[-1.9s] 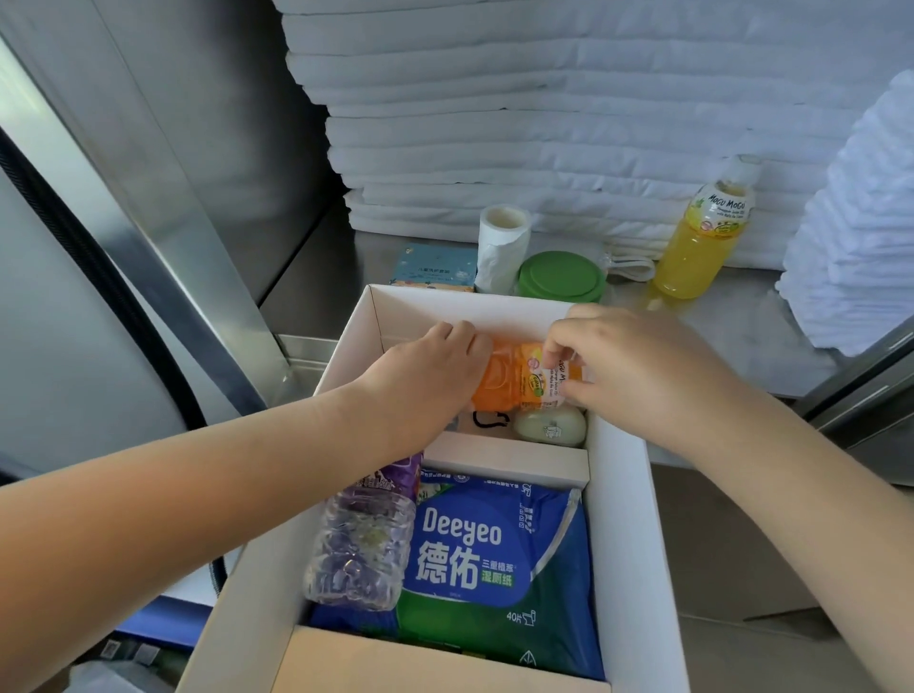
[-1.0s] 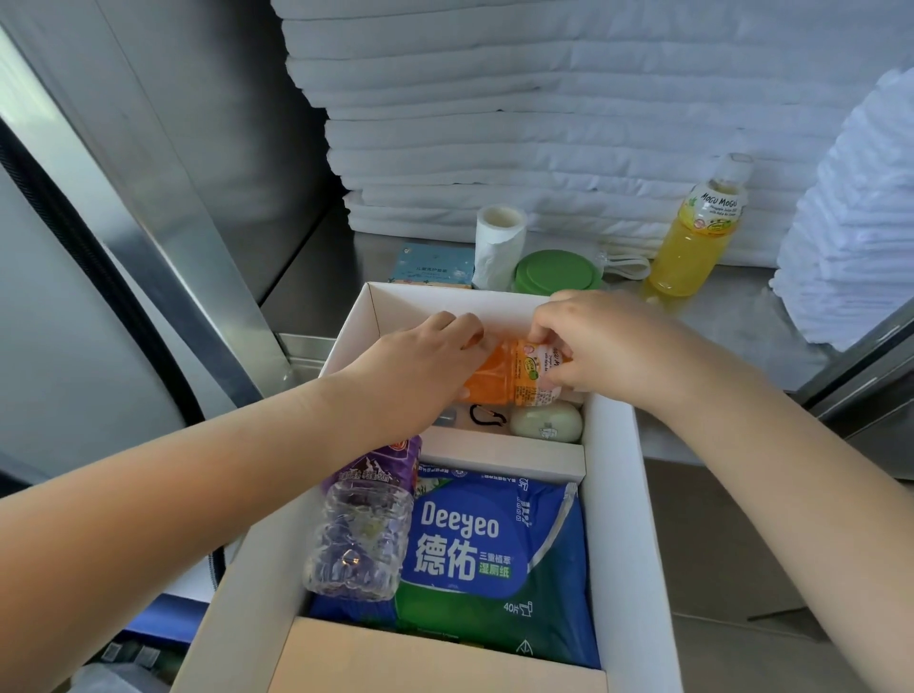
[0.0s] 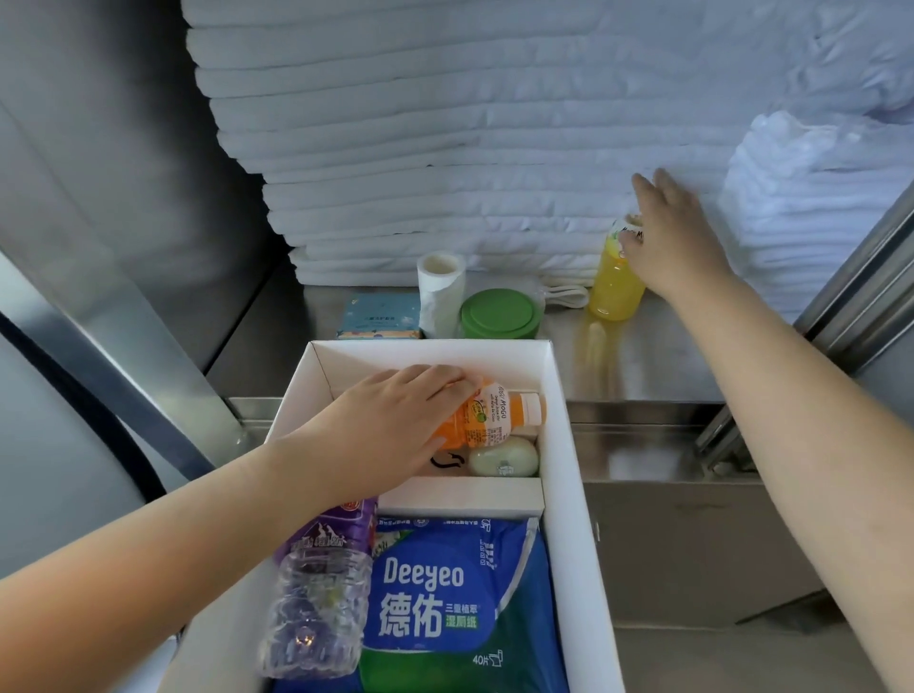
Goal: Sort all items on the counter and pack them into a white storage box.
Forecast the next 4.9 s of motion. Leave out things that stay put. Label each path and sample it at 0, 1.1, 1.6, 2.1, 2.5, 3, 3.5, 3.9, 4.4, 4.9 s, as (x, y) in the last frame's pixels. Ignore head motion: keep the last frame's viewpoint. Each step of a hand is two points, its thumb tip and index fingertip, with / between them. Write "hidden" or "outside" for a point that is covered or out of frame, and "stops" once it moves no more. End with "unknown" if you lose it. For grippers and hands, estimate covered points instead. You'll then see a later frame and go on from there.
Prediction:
orange juice bottle: (468, 416) (469, 414) (462, 415) (454, 414) stops
yellow juice bottle: (621, 272) (553, 279) (541, 325) (478, 414) (469, 470) (468, 482) (465, 484) (464, 483) (462, 484) (456, 487)
left hand: (458, 427)/(490, 361) (477, 436)/(470, 344) (457, 441)/(455, 364) (470, 488)/(450, 390) (437, 505)/(453, 413) (434, 504)/(453, 433) (433, 510)/(462, 434) (437, 501)/(470, 435) (439, 484)/(468, 420) (405, 360)/(414, 318)
right hand: (629, 233)/(640, 178) (586, 183)/(572, 133) (568, 243)/(564, 202) (502, 366)/(513, 344) (515, 459)/(469, 426) (515, 453)/(497, 429) (507, 464)/(496, 440) (501, 467)/(482, 441) (485, 463)/(472, 439) (482, 354)/(468, 327)

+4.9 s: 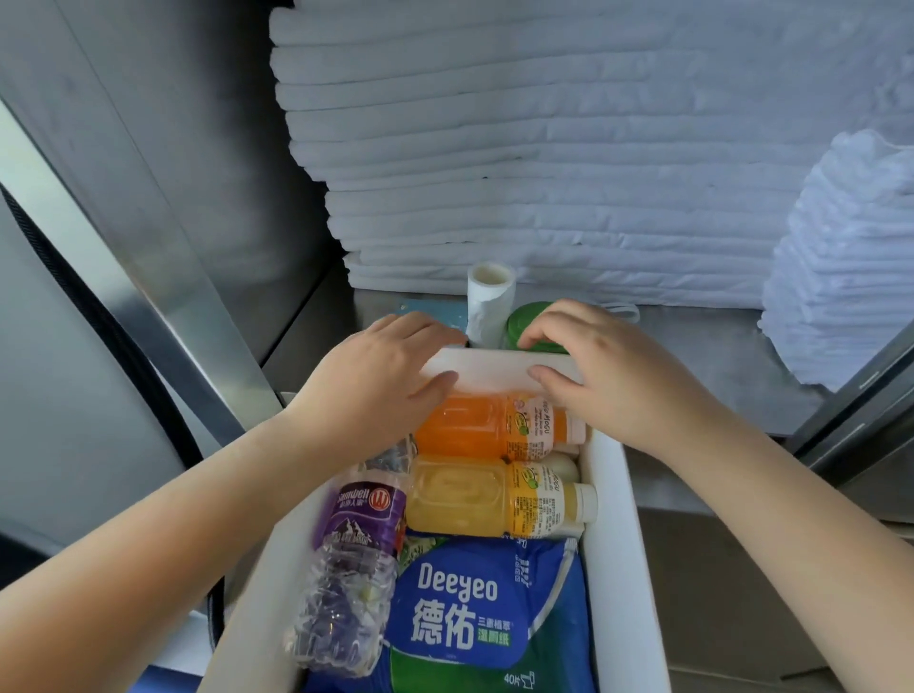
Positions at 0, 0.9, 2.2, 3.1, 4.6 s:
white plastic case with strap: (561, 300) (561, 300) (561, 300) (560, 304) (498, 425)
left hand: (453, 367)/(464, 326) (467, 348)/(447, 332) (481, 292)/(514, 258) (496, 297)/(513, 274) (488, 470)/(492, 340)
right hand: (530, 366)/(517, 339) (508, 299)/(484, 270) (629, 331)/(600, 302) (586, 350)/(582, 309) (510, 469)/(480, 370)

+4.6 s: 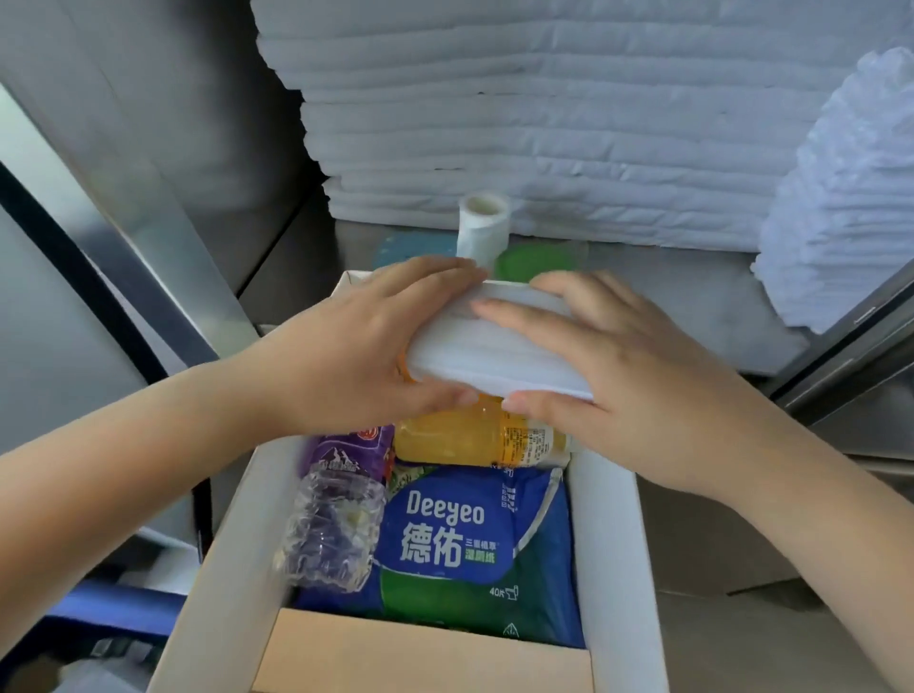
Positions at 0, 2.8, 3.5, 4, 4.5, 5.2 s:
white plastic case with strap: (497, 347) (474, 581) (477, 585) (482, 577) (492, 559) (526, 549)
left hand: (483, 398)/(488, 266) (433, 572)/(499, 499) (468, 598)/(507, 493) (461, 551)/(508, 489) (474, 573)/(486, 515) (523, 617)/(517, 503)
right hand: (506, 396)/(475, 296) (533, 602)/(518, 546) (508, 610)/(500, 605) (505, 611)/(537, 583) (512, 469)/(528, 487) (506, 449)/(500, 402)

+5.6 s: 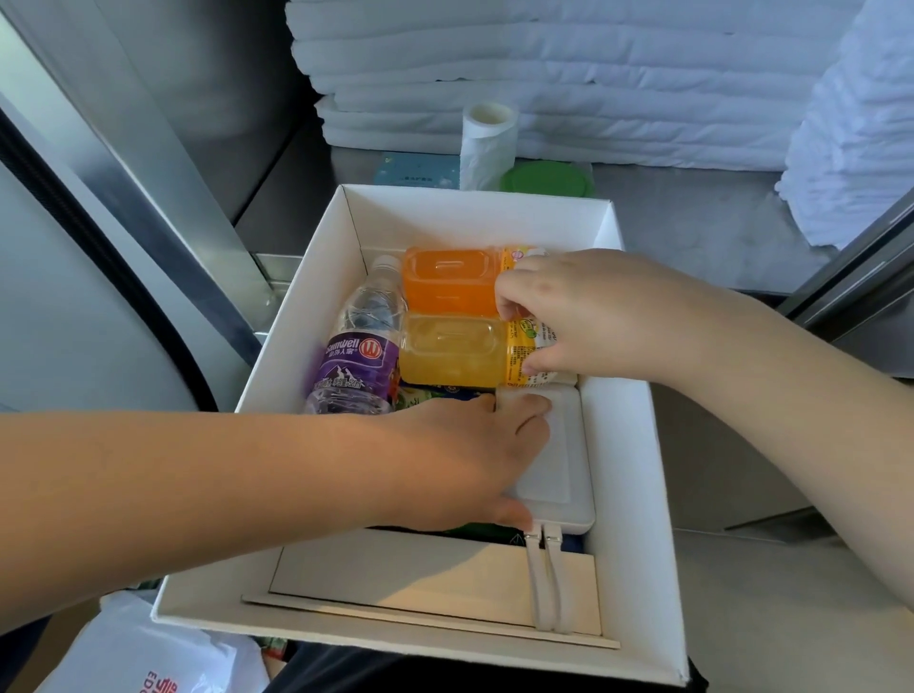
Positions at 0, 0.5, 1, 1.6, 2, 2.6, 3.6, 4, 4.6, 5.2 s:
white plastic case with strap: (547, 457) (549, 459) (548, 459) (558, 517) stops
white paper roll: (487, 147) (487, 147) (487, 147) (487, 147) (487, 147) (495, 152) (486, 145) (466, 71) (419, 394) (427, 463)
clear jar with green lid: (546, 181) (546, 181) (546, 181) (546, 181) (546, 181) (528, 192) (538, 174) (589, 92) (539, 440) (535, 477)
left hand: (539, 516)/(549, 416) (562, 555)/(553, 423) (535, 512)/(557, 424) (471, 360)/(490, 263) (467, 236)/(468, 159) (511, 150)/(503, 62) (480, 104)/(498, 70) (455, 16)/outside (429, 354)/(484, 310) (443, 401)/(487, 383)
right hand: (516, 361)/(507, 318) (512, 367)/(505, 317) (511, 367)/(508, 319) (511, 327)/(512, 302) (541, 190)/(533, 179) (516, 204)/(512, 182) (531, 200)/(534, 142) (585, 128)/outside (552, 479)/(450, 344) (560, 512)/(467, 395)

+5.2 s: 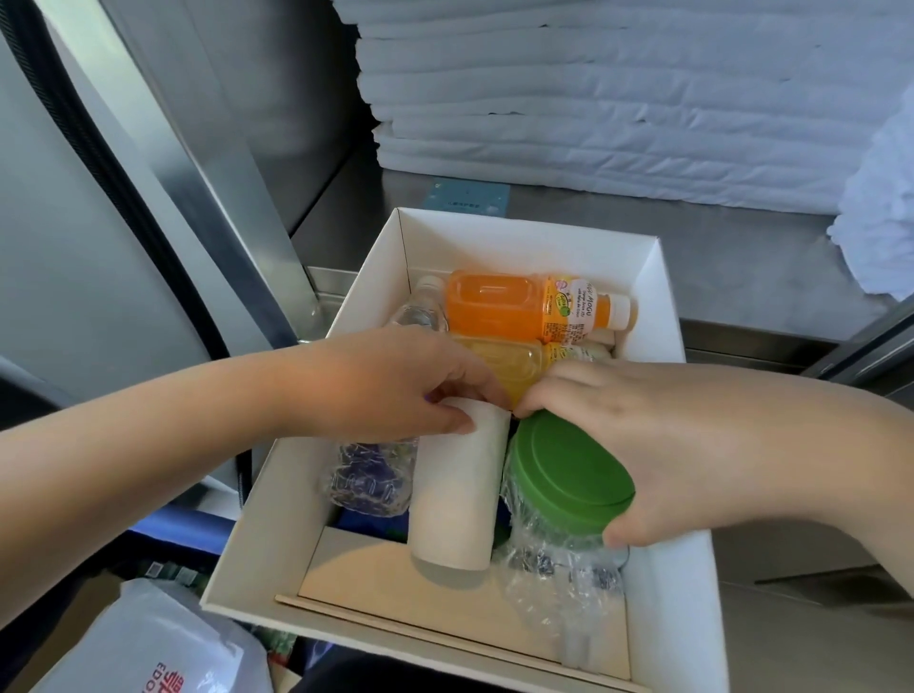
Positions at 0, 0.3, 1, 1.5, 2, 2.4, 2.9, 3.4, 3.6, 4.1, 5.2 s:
white paper roll: (458, 483) (457, 478) (473, 485) (458, 451) stops
small blue carton: (467, 199) (467, 199) (467, 199) (467, 199) (467, 199) (466, 197) (480, 202) (497, 184) (515, 157) (504, 276) (422, 520)
left hand: (482, 423)/(526, 408) (472, 441)/(519, 410) (469, 554)/(517, 447) (506, 406)/(523, 356) (476, 242)/(473, 203) (478, 255)/(471, 205) (483, 262)/(473, 202) (481, 255)/(471, 196) (477, 252)/(456, 162) (491, 340)/(477, 184) (422, 540)/(454, 425)
right hand: (595, 546)/(508, 420) (596, 565)/(511, 423) (593, 565)/(514, 410) (542, 382)/(501, 305) (517, 205)/(491, 185) (478, 229)/(457, 211) (481, 225)/(476, 193) (500, 222)/(520, 151) (524, 206)/(547, 118) (529, 347)/(531, 226) (458, 553)/(425, 446)

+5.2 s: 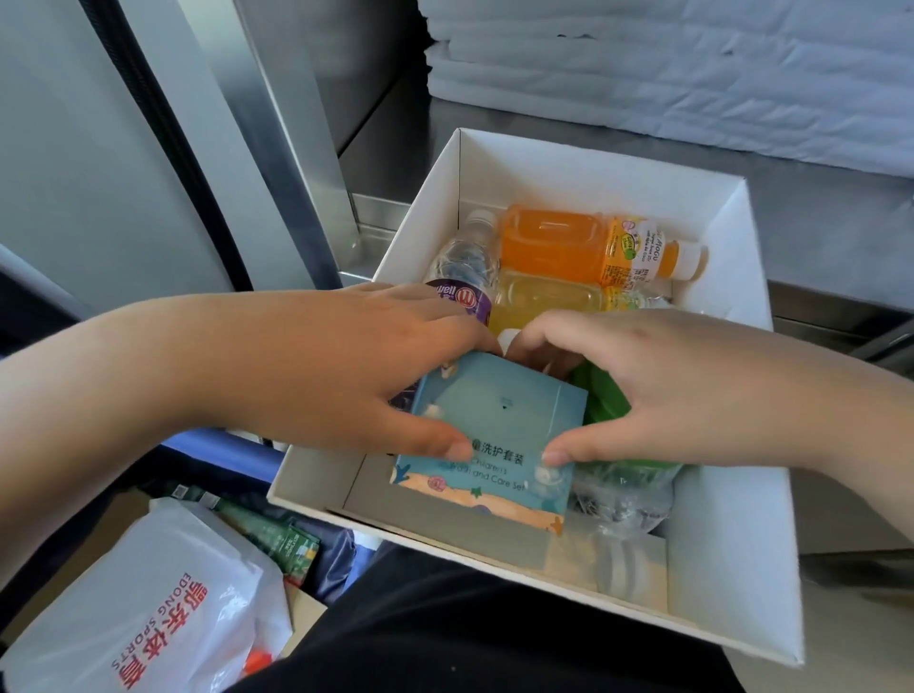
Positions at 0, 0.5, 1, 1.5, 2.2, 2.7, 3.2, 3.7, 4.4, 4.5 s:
small blue carton: (493, 436) (461, 475) (430, 487) (423, 483) (440, 476) stops
right hand: (527, 471)/(493, 368) (539, 493)/(465, 408) (528, 479)/(495, 469) (502, 462)/(456, 434) (691, 183)/(624, 149) (688, 172)/(625, 150) (752, 169)/(690, 207) (839, 570)/(712, 583) (730, 549)/(749, 636) (758, 544)/(746, 639)

